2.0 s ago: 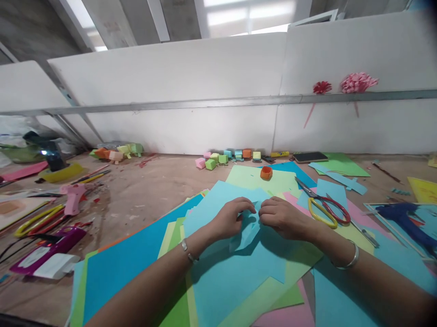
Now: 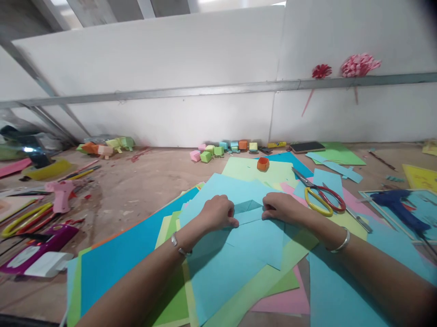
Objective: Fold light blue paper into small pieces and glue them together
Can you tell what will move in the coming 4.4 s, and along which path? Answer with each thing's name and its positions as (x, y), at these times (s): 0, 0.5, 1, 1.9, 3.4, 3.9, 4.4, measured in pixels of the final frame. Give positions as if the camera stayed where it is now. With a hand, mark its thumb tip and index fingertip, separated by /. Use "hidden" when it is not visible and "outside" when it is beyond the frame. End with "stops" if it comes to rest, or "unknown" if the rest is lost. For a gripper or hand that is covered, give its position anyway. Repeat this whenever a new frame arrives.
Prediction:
light blue folded origami paper: (248, 213) (245, 214) (245, 212) (251, 228) (261, 226) stops
left hand: (236, 225)/(230, 220) (228, 225)/(220, 218) (234, 205)/(238, 203) (239, 234)/(244, 223) (251, 226)/(261, 198) (252, 227)/(266, 203) (252, 227)/(259, 193)
right hand: (262, 215)/(269, 212) (267, 213)/(272, 213) (260, 217)/(254, 215) (271, 237)/(268, 238) unknown

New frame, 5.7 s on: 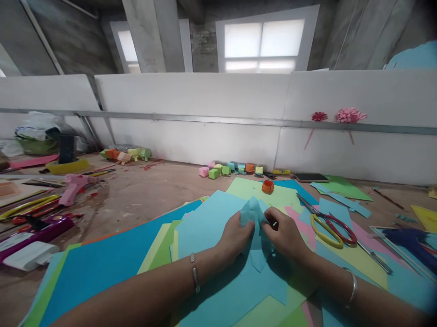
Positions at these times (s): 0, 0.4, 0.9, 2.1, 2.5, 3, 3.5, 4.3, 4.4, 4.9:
light blue folded origami paper: (256, 231) (257, 229) (260, 237) (265, 238) (266, 239) (272, 241) (271, 247) (262, 251) stops
right hand: (263, 222)/(265, 225) (264, 223)/(259, 224) (263, 221)/(264, 218) (266, 223)/(265, 223) (266, 223)/(264, 226) (267, 225)/(265, 227) (269, 228)/(268, 233) (268, 233)/(267, 235) stops

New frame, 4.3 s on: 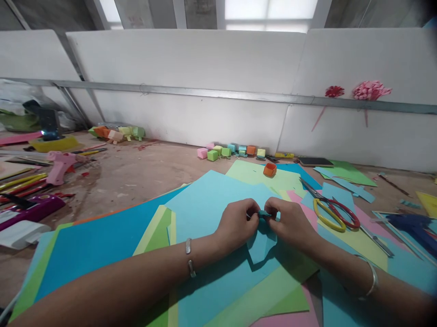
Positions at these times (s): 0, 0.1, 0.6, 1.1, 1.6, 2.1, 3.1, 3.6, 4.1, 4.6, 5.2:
light blue folded origami paper: (262, 233) (263, 234) (265, 236) (264, 237) (263, 241) (263, 243) (257, 237) (263, 242) (269, 241) (275, 196) (264, 196)
left hand: (253, 217)/(260, 217) (254, 218)/(260, 219) (263, 218)/(260, 217) (251, 221)/(260, 221) (252, 220)/(260, 222) (255, 222)/(259, 217) (253, 193)/(269, 218) (257, 192)/(264, 219) (264, 200)/(268, 226) (266, 201)/(266, 202) (258, 207)/(261, 198)
right hand: (270, 216)/(268, 218) (268, 216)/(267, 218) (271, 217)/(269, 219) (274, 219)/(265, 219) (272, 223)/(266, 225) (270, 220)/(265, 217) (262, 212)/(256, 212) (265, 210)/(257, 215) (267, 212)/(267, 225) (272, 201)/(276, 207) (266, 206)/(275, 208)

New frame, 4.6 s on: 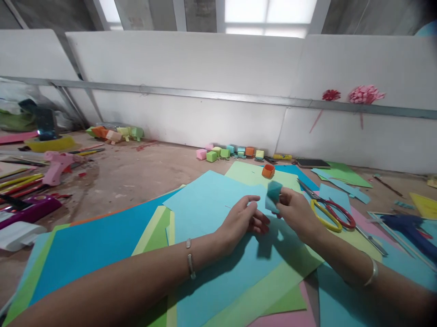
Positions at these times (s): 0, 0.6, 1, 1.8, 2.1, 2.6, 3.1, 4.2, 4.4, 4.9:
light blue folded origami paper: (273, 197) (262, 197) (254, 202) (256, 209) (257, 210) (264, 211) (268, 208) (264, 217) (266, 217) (268, 214)
left hand: (265, 202)/(264, 203) (256, 208)/(260, 199) (255, 206)/(253, 211) (252, 213)/(257, 210) (251, 212)/(257, 212) (265, 218)/(257, 203) (269, 227)/(257, 205) (256, 212)/(258, 207) (260, 209)/(258, 203) (266, 202)/(267, 212)
right hand: (270, 202)/(274, 207) (265, 207)/(273, 209) (267, 212)/(265, 212) (266, 212)/(262, 209) (261, 218)/(257, 211) (270, 209)/(268, 212) (269, 203)/(269, 208) (268, 213)/(260, 212) (268, 210)/(261, 212) (271, 206)/(267, 206)

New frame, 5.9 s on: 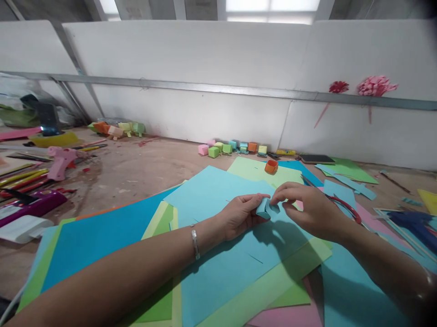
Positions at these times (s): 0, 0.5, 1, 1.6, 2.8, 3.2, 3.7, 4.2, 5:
light blue folded origami paper: (267, 209) (269, 212) (275, 218) (272, 210) (267, 203) (281, 169) (279, 174) (261, 193) (259, 200)
left hand: (268, 193)/(272, 199) (273, 200)/(272, 198) (282, 214)/(284, 212) (275, 202)/(279, 207) (257, 192)/(269, 205) (262, 196)/(270, 205) (267, 199)/(272, 206) (254, 196)/(262, 190) (249, 200)/(259, 202)
right hand: (286, 204)/(272, 208) (276, 208)/(273, 212) (284, 216)/(282, 223) (279, 205)/(282, 216) (278, 202)/(271, 206) (285, 174)/(285, 177) (277, 175)/(277, 170) (270, 193)/(267, 198) (266, 202)/(265, 207)

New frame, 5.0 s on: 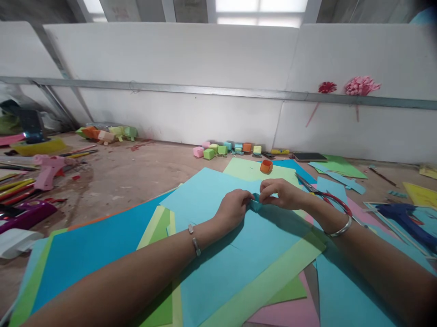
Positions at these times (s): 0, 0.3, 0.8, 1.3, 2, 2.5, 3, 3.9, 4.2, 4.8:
light blue folded origami paper: (255, 200) (256, 202) (256, 202) (256, 204) (258, 199) (256, 200) (284, 178) stops
left hand: (246, 200)/(256, 202) (246, 204)/(259, 205) (245, 205)/(257, 205) (256, 212)/(257, 210) (251, 207)/(253, 205) (252, 209)/(251, 190) (249, 209)/(252, 190) (257, 212)/(259, 203) stops
right hand: (261, 202)/(261, 206) (260, 207)/(259, 210) (259, 209)/(262, 212) (260, 207)/(262, 206) (264, 206)/(259, 198) (257, 211)/(255, 200) (283, 181)/(286, 180) (360, 156)/(355, 156) (378, 197)/(367, 198) (401, 192)/(406, 194)

